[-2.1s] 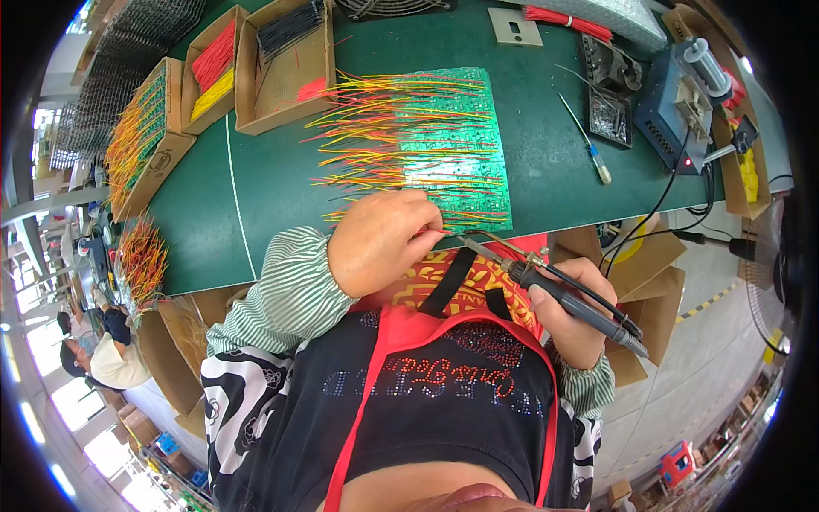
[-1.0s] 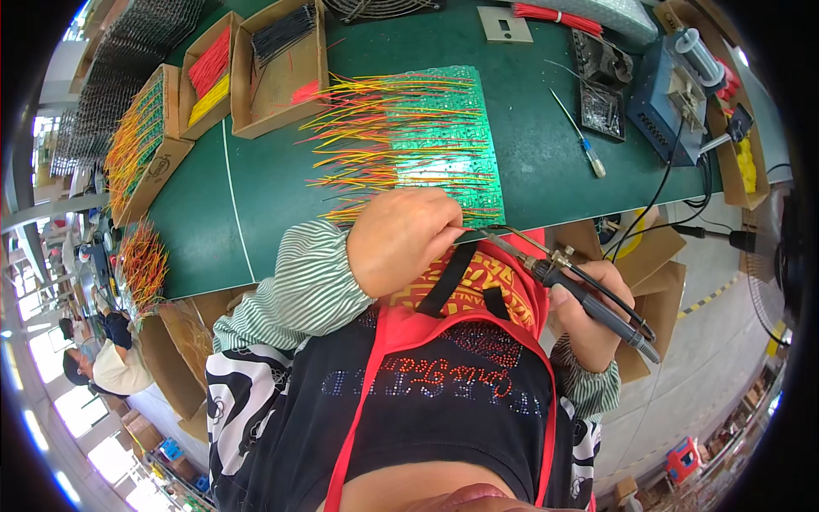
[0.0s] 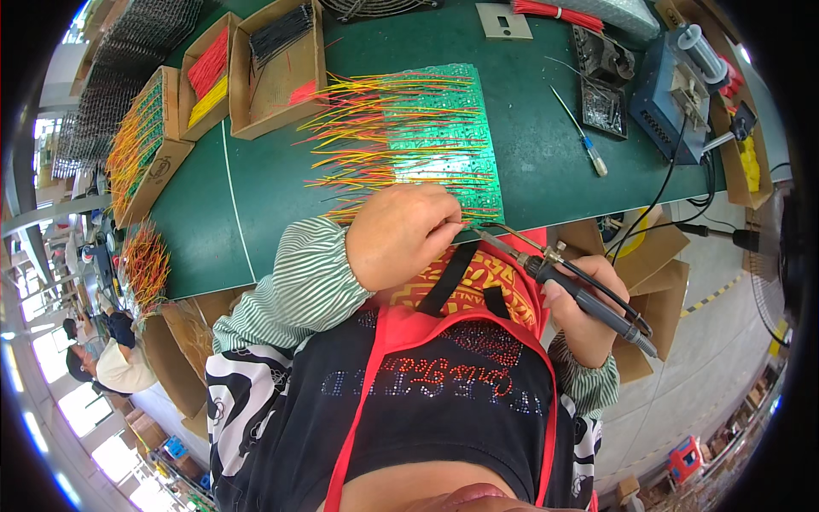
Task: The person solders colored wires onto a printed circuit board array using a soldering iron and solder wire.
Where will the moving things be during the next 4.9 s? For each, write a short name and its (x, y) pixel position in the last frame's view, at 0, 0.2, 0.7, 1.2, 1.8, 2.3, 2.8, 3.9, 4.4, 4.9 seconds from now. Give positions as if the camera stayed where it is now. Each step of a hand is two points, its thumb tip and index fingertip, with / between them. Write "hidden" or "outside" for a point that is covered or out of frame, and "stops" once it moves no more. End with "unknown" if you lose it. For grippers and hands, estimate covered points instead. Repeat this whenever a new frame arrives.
soldering iron with solder feeder: (566, 285) (564, 284) (580, 287) (584, 285) (594, 280) (601, 249) (596, 201) (616, 204) (605, 189) (601, 177)
green circuit board panel with wires: (442, 145) (442, 145) (442, 145) (442, 145) (442, 145) (442, 145) (442, 145) (212, 129) (130, 287) (137, 288)
left hand: (456, 230)/(446, 224) (456, 229)/(444, 223) (452, 217)/(443, 211) (480, 227)/(469, 221) (479, 228)/(470, 221) (302, 89)/(295, 89) (355, 60)/(353, 58) (156, 182)/(157, 176) (130, 309)/(136, 307) (129, 246)/(122, 250)
right hand: (547, 286)/(560, 271) (544, 284)/(558, 270) (563, 290)/(576, 275) (566, 287)/(579, 273) (580, 281)/(592, 269) (585, 243)/(595, 234) (585, 196)/(593, 189) (609, 198)/(611, 188) (598, 190)/(602, 179) (591, 181)/(597, 168)

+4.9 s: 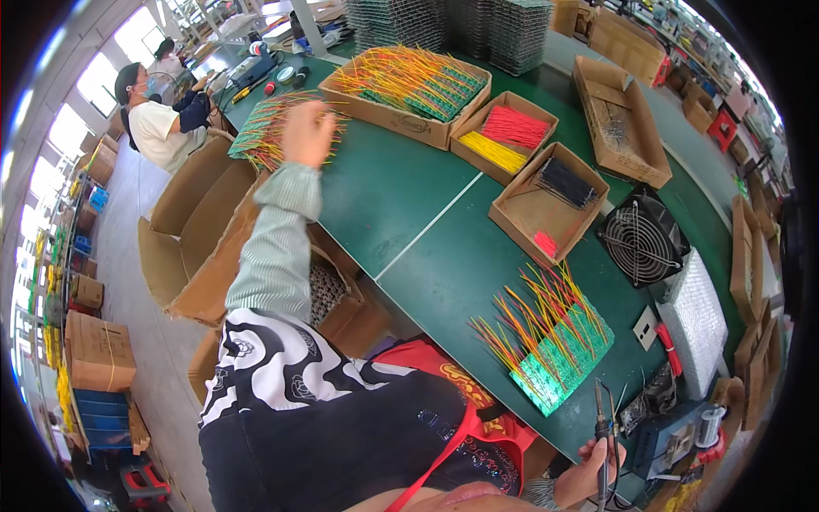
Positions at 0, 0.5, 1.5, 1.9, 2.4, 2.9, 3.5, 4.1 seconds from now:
soldering iron with solder feeder: (604, 445) (607, 442) (607, 431) (607, 426) (605, 435) (606, 432) (605, 426) (605, 421)
bunch of short black wires: hidden hidden (574, 192) (575, 190) (566, 199) (579, 236) (595, 288) (593, 293)
left hand: (332, 118)/(323, 110) (548, 196)/(548, 190) (558, 190)/(558, 191) (558, 188)/(558, 187) (557, 194)/(554, 190) (539, 212)/(535, 211) (586, 290)/(586, 286) (588, 298)/(589, 291)

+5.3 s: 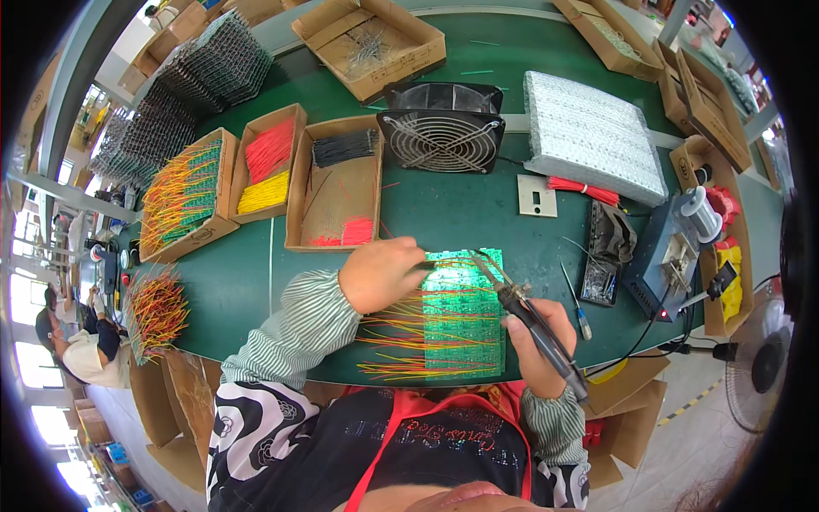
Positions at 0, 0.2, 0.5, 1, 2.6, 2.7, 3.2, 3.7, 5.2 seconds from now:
soldering iron with solder feeder: (527, 317) (504, 310) (484, 303) (491, 305) (518, 308) (522, 309) (532, 310) (527, 306) (548, 311)
bunch of short black wires: (424, 266) (419, 253) (415, 252) (416, 267) (414, 263) (413, 262) (429, 262) (434, 263) (456, 263)
left hand: (423, 275)/(414, 266) (422, 263)/(414, 254) (418, 262)/(414, 250) (420, 274)/(416, 263) (423, 272)/(414, 266) (422, 273)/(413, 267) (430, 264)/(425, 258) (439, 270)/(432, 265) (458, 272)/(452, 263)
right hand: (511, 321)/(523, 307) (486, 320)/(507, 295) (470, 317)/(484, 288) (472, 317)/(490, 290) (501, 306)/(510, 299) (506, 308)/(514, 300) (516, 310)/(524, 300) (510, 306)/(519, 299) (532, 310)/(541, 302)

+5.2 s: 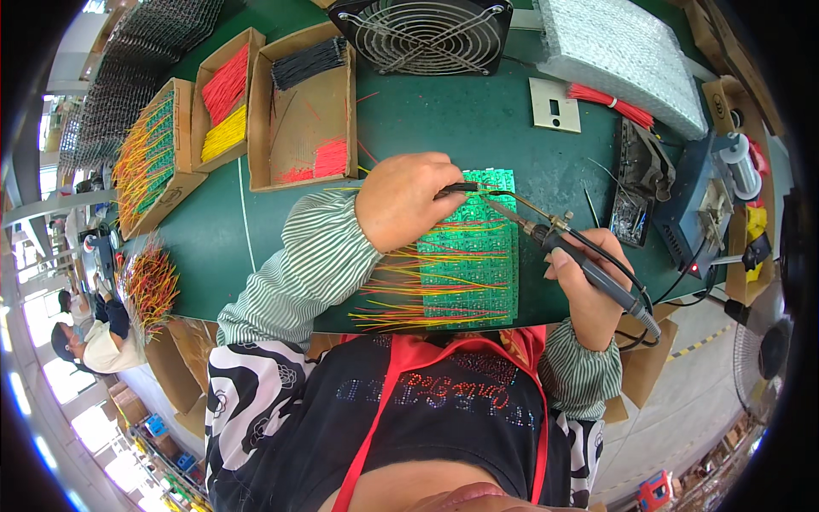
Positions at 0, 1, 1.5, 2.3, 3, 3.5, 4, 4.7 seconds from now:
soldering iron with solder feeder: (572, 256) (587, 256) (592, 259) (549, 301) (525, 283) (532, 284) (527, 284) (551, 289)
bunch of short black wires: (456, 188) (480, 186) (482, 184) (415, 237) (404, 226) (405, 227) (408, 228) (359, 193)
left hand: (459, 200)/(450, 188) (485, 195)/(473, 183) (486, 196)/(474, 184) (418, 244)/(411, 233) (416, 235)/(406, 225) (416, 237)/(407, 225) (417, 237)/(408, 226) (372, 192)/(366, 183)
right hand: (553, 253)/(564, 242) (570, 253)/(579, 243) (577, 257)/(585, 246) (526, 299)/(539, 286) (502, 284)/(514, 271) (510, 284)/(523, 273) (502, 282)/(515, 271) (533, 290)/(543, 280)

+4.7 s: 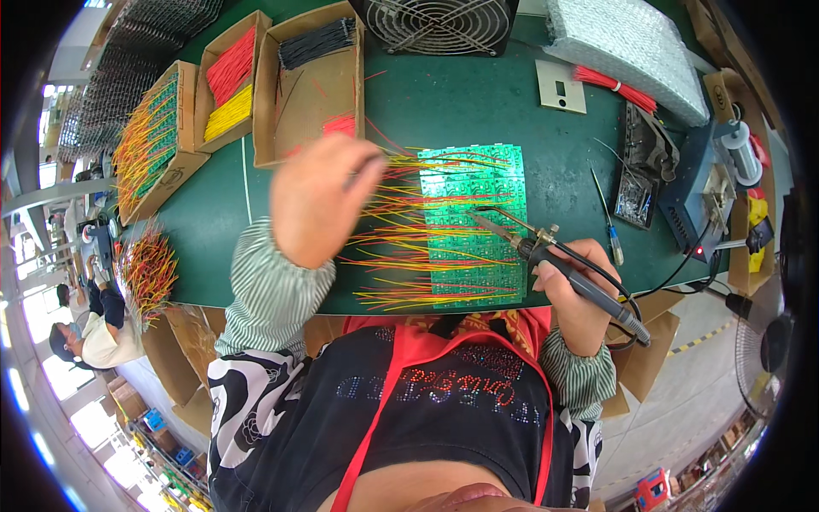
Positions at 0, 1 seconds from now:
bunch of short black wires: (363, 166) (437, 201)
left hand: (377, 165)/(371, 157) (444, 213)/(434, 200)

